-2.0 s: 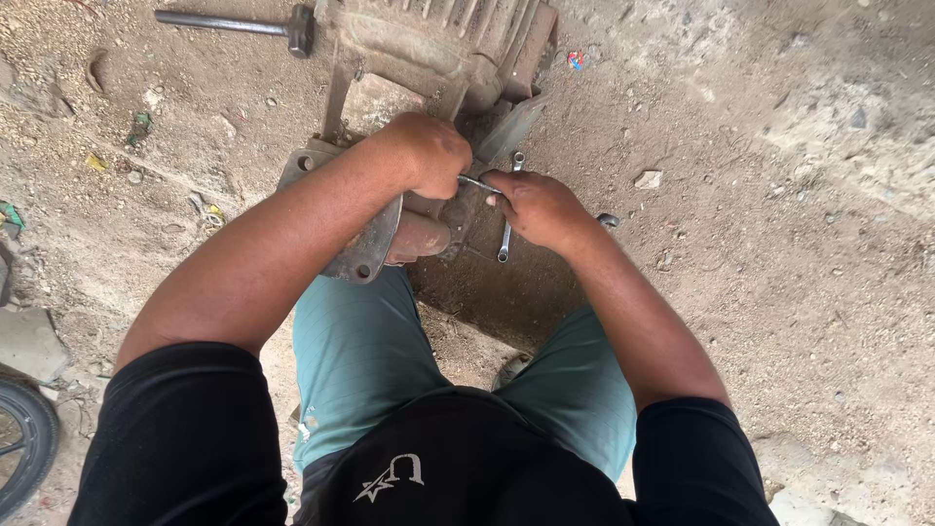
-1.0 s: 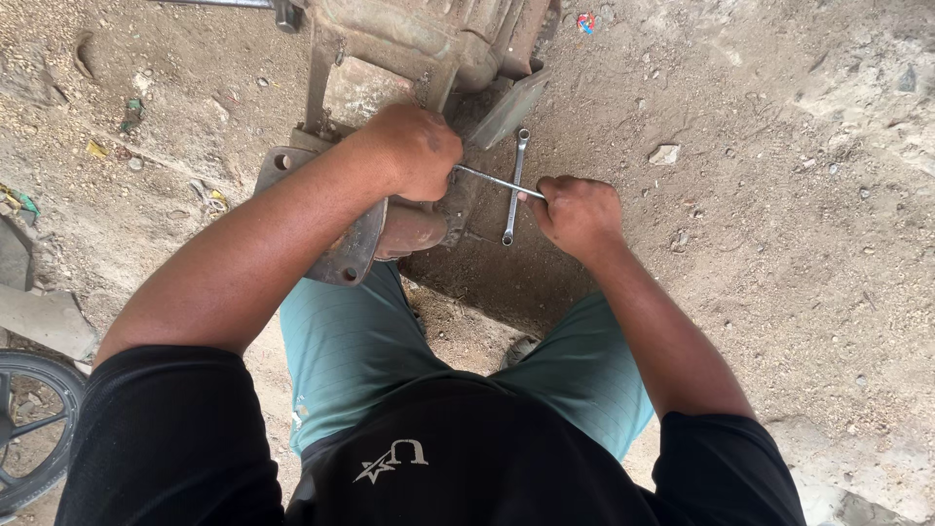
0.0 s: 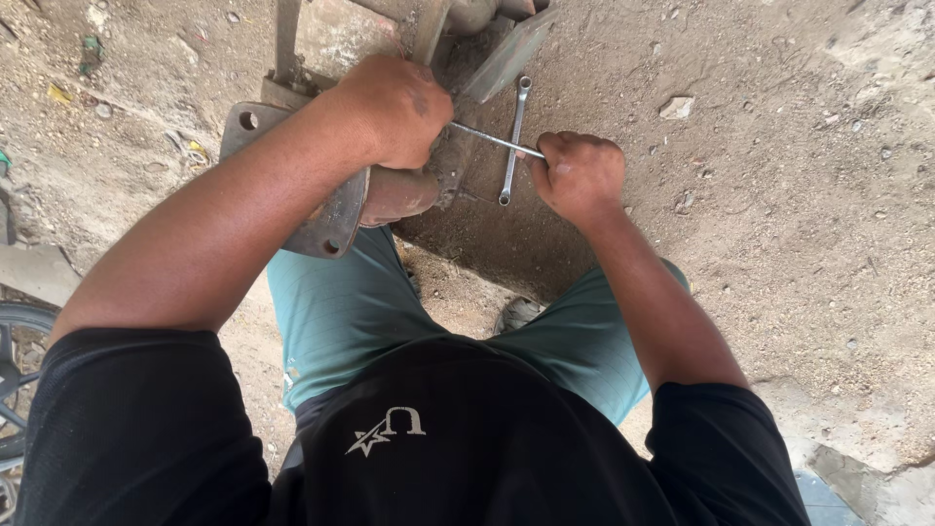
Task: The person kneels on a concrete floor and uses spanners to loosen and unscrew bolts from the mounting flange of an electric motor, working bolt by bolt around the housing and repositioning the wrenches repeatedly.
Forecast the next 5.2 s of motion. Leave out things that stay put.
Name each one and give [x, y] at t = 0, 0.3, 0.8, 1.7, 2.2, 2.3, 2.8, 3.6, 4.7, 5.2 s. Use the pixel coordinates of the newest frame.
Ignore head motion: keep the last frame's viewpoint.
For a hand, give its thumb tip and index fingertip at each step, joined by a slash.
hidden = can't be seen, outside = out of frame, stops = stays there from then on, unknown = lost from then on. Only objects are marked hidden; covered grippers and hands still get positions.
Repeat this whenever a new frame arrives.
large offset ring spanner: [529, 150] [515, 146] [483, 139] [475, 104] [503, 129] [533, 128] [535, 120] [546, 128] [511, 132] [517, 133]
left hand: [406, 149]/[404, 136] [416, 147]/[418, 133] [409, 146]/[412, 145] [418, 94]/[422, 84] [407, 88]/[412, 86] [407, 91]/[413, 88] [431, 92]/[461, 73] [419, 109]/[429, 97] [419, 100]/[426, 85] [413, 89]/[451, 81]
right hand: [535, 151]/[552, 160] [512, 150]/[526, 146] [469, 140]/[476, 110] [447, 109]/[457, 90] [480, 137]/[504, 146] [515, 140]/[531, 128] [521, 132]/[522, 124] [540, 149]/[533, 124] [504, 143]/[517, 139] [514, 149]/[524, 148]

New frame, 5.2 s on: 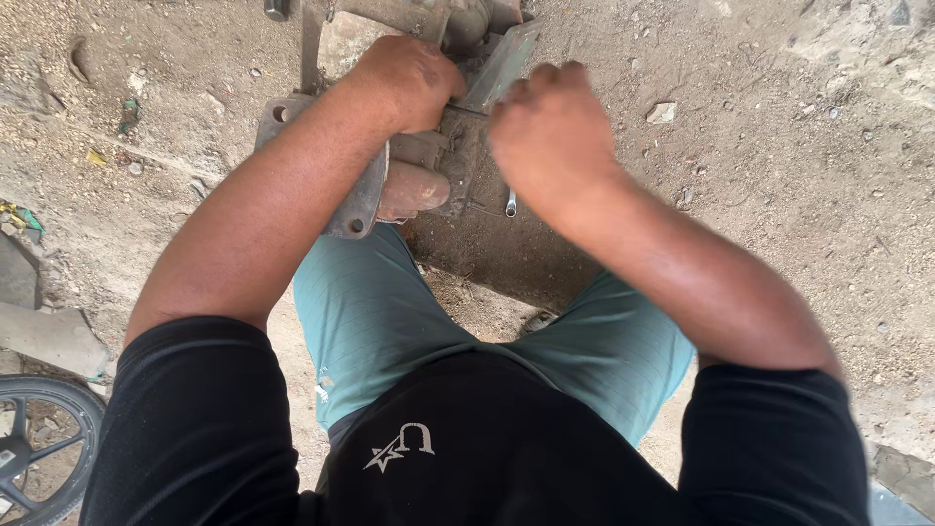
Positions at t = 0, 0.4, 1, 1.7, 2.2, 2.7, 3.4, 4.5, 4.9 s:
large offset ring spanner: [519, 121] [500, 87] [548, 139] [509, 128] [536, 120] [540, 127] [528, 126] [526, 144] [487, 133]
left hand: [419, 106]/[453, 98] [409, 107]/[422, 101] [420, 117]/[450, 110] [430, 112]/[449, 106] [439, 141]/[445, 117] [435, 139]/[443, 123] [430, 120]/[457, 113] [437, 121]/[453, 120] [436, 131]/[448, 113]
right hand: [517, 136]/[526, 135] [503, 121]/[510, 118] [560, 142]/[558, 139] [512, 134]/[516, 121] [567, 128]/[561, 124] [574, 136]/[565, 128] [537, 148]/[540, 142] [538, 148]/[530, 138] [471, 129]/[482, 126]

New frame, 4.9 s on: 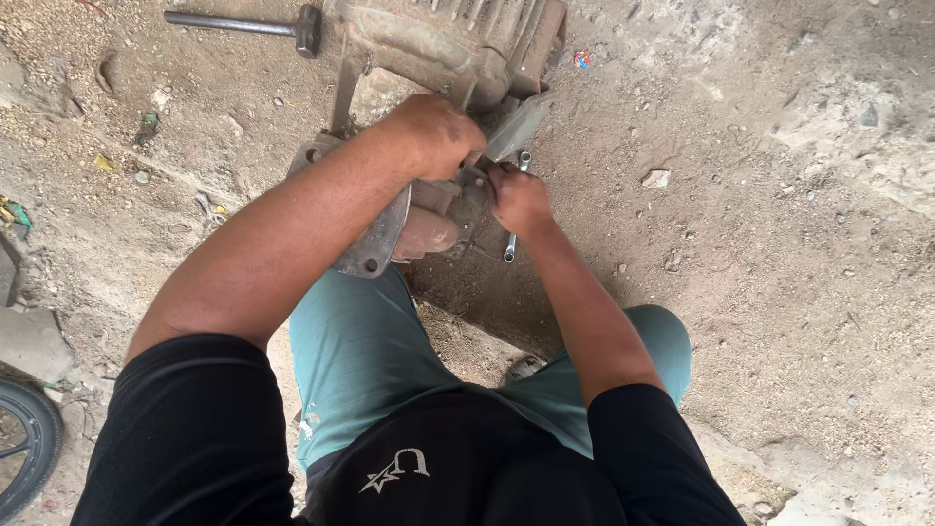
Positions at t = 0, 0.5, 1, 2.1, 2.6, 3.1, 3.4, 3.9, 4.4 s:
large offset ring spanner: [494, 181] [536, 195] [508, 229] [504, 217] [512, 210] [517, 157] [489, 129] [539, 166] [496, 178]
left hand: [448, 177]/[461, 161] [451, 150]/[469, 146] [444, 156]/[461, 150] [440, 158]/[451, 147] [441, 161]/[452, 147] [448, 144]/[476, 143] [451, 149]/[461, 131] [450, 155]/[476, 152] [458, 152]/[478, 153]
right hand: [479, 176]/[490, 175] [522, 208]/[542, 212] [500, 242]/[514, 244] [500, 232]/[514, 230] [510, 225]/[522, 221] [511, 171]/[517, 170] [493, 177]/[493, 169] [551, 184]/[543, 179] [487, 185]/[497, 175]

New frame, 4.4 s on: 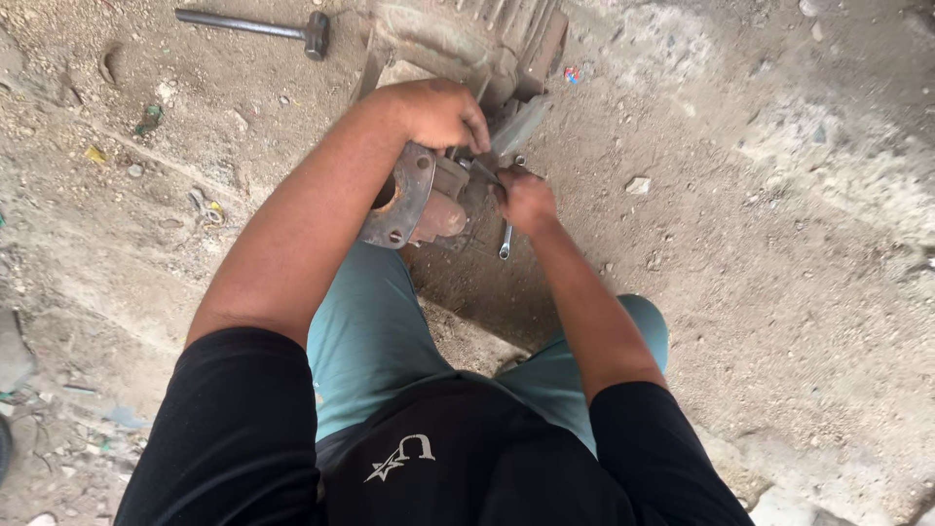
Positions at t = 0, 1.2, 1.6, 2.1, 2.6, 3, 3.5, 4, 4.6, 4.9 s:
large offset ring spanner: [494, 178] [523, 138] [498, 188] [489, 178] [559, 139] [536, 141] [529, 144] [482, 183] [495, 176] [571, 167]
left hand: [466, 147]/[483, 149] [464, 146]/[483, 138] [467, 141]/[482, 149] [466, 136]/[482, 142] [466, 133]/[487, 129] [457, 135]/[492, 127] [453, 151]/[481, 142] [464, 143]/[483, 143] [448, 135]/[487, 139] [469, 120]/[496, 114]
right hand: [485, 184]/[495, 176] [516, 157]/[523, 159] [503, 197]/[487, 165] [480, 178]/[488, 171] [546, 153]/[550, 151] [513, 165]/[526, 162] [516, 170]/[521, 170] [478, 185]/[482, 174] [482, 180]/[494, 181] [560, 177]/[572, 167]

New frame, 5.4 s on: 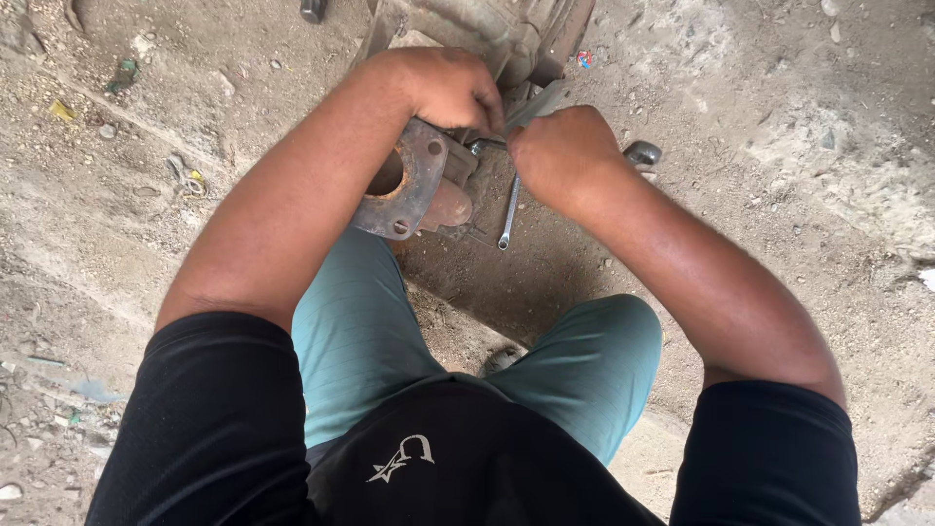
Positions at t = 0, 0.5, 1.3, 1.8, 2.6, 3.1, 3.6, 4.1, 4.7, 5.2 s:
large offset ring spanner: [555, 149] [488, 160] [588, 156] [546, 144] [499, 165] [579, 139] [538, 110] [547, 110] [489, 162] [583, 160]
left hand: [483, 135]/[499, 130] [482, 127]/[499, 124] [473, 94]/[499, 102] [485, 111]/[502, 102] [470, 102]/[499, 111] [478, 107]/[497, 106] [471, 105]/[500, 95] [461, 114]/[494, 96] [463, 97]/[498, 103] [464, 90]/[505, 91]
right hand: [533, 159]/[532, 154] [479, 165]/[484, 152] [549, 152]/[554, 149] [512, 150]/[516, 146] [484, 157]/[489, 157] [535, 146]/[535, 143] [508, 139]/[507, 133] [514, 127]/[509, 124] [480, 162]/[488, 148] [539, 156]/[546, 154]

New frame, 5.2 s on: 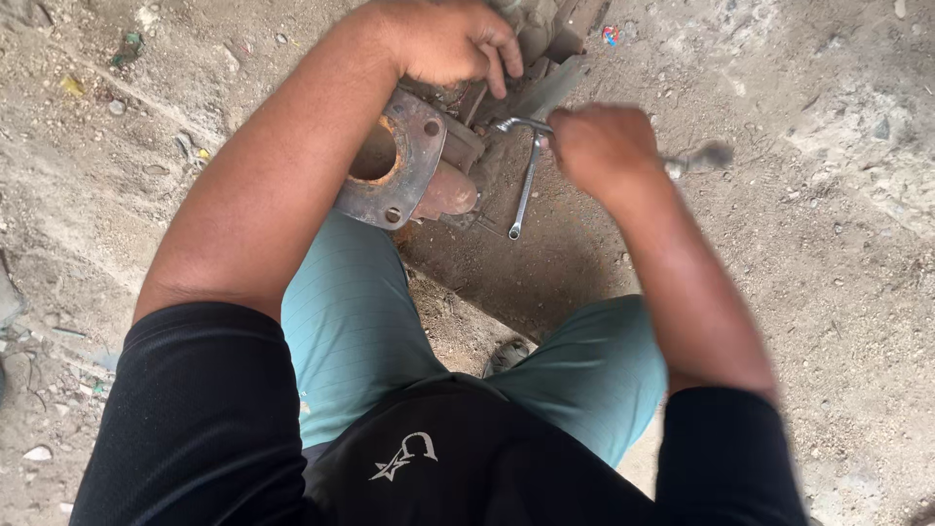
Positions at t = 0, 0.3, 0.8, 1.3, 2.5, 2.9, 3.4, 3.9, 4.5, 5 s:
large offset ring spanner: [602, 146] [561, 106] [581, 89] [583, 157] [547, 100] [559, 97] [574, 104] [566, 116] [589, 151] [501, 138]
left hand: [473, 67]/[518, 69] [483, 71]/[514, 68] [483, 82]/[513, 74] [483, 86]/[512, 78] [476, 75]/[508, 63] [482, 65]/[516, 54] [475, 73]/[515, 65] [479, 77]/[517, 68] [468, 69]/[518, 82] [453, 73]/[509, 72]
right hand: [554, 142]/[562, 140] [524, 125]/[528, 119] [533, 113]/[538, 113] [530, 150]/[544, 149] [519, 122]/[517, 111] [569, 142]/[556, 102] [554, 137]/[552, 119] [543, 137]/[547, 121] [547, 145]/[553, 142] [495, 144]/[503, 136]

